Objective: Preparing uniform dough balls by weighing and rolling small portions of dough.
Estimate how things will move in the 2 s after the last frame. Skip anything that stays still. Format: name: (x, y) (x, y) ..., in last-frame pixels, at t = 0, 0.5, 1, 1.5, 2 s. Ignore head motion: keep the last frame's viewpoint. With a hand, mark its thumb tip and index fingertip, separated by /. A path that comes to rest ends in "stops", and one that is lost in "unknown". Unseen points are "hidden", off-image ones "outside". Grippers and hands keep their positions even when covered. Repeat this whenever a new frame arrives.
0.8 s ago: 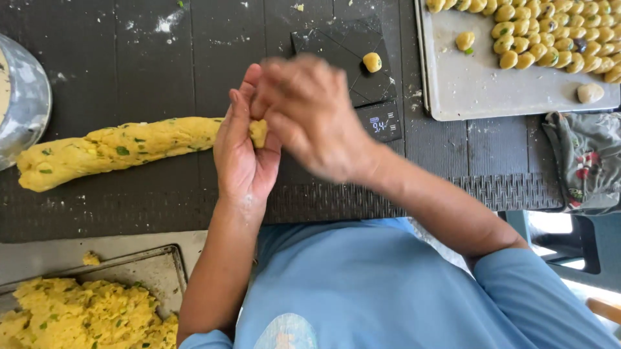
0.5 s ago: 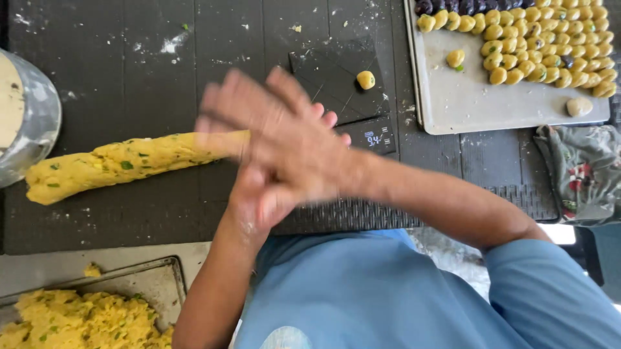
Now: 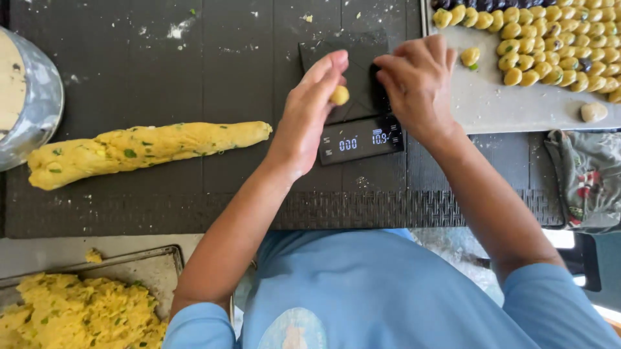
small yellow dough ball: (340, 95) (444, 40) stops
left hand: (329, 72)/(341, 54) (269, 121)/(323, 90) (344, 95)/(356, 76) (250, 134)/(244, 128) (244, 130)/(241, 134)
right hand: (374, 69)/(376, 55) (249, 242)/(193, 145) (375, 89)/(379, 70) (250, 140)/(254, 112) (270, 126)/(282, 135)

